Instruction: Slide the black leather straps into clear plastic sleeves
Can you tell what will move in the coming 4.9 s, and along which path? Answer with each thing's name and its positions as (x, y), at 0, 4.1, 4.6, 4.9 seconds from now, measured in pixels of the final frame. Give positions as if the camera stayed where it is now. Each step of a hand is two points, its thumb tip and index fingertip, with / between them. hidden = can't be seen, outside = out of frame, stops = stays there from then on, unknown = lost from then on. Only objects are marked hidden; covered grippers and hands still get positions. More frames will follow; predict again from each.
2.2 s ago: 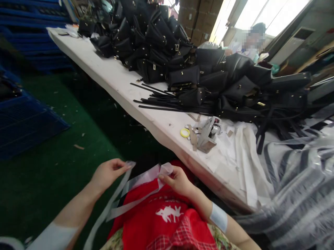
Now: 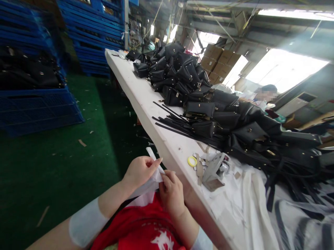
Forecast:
black leather straps: hidden (166, 144) (170, 149) (173, 152)
right hand: (164, 182)/(157, 175) (148, 162)/(145, 169) unknown

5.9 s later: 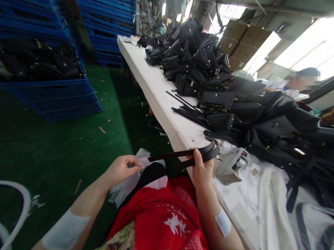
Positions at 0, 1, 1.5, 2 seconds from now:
clear plastic sleeves: (133, 175) (143, 176) (143, 175) (149, 174)
black leather straps: (198, 153) (181, 152) (182, 153) (177, 150)
left hand: (144, 167)/(142, 169) (149, 177)/(149, 180) (145, 178)/(141, 185) (152, 178)/(149, 183)
right hand: (195, 151)/(189, 150) (168, 159)/(165, 160) (174, 154)/(169, 153) (168, 164)/(163, 155)

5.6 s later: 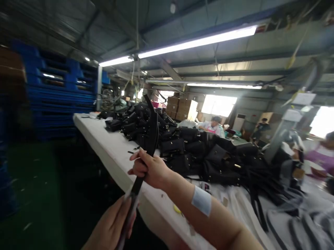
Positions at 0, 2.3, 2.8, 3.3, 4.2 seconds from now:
clear plastic sleeves: hidden (272, 191) (304, 233) outside outside
black leather straps: (146, 156) (272, 191) (304, 233) outside outside
right hand: (141, 148)/(133, 159) outside unknown

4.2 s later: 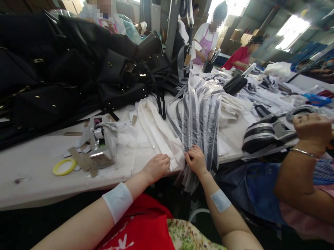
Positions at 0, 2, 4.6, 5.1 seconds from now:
clear plastic sleeves: (157, 135) outside (90, 213) outside
left hand: (168, 167)/(170, 167) outside (89, 218)/(90, 221) unknown
right hand: (185, 153)/(187, 160) outside unknown

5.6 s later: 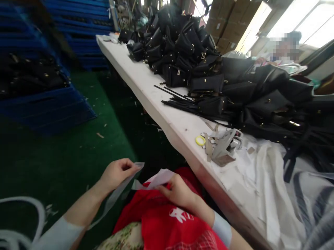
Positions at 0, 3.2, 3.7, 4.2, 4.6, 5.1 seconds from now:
clear plastic sleeves: (125, 184) (150, 168) (148, 177) (123, 176) (126, 174) (135, 173)
black leather straps: hidden (172, 127) (165, 136) (175, 140) (175, 142) (168, 145)
left hand: (136, 168)/(131, 173) (148, 172)/(147, 178) (149, 183)/(143, 191) (126, 180)/(123, 187) (128, 178)/(123, 187) (136, 177)/(134, 186)

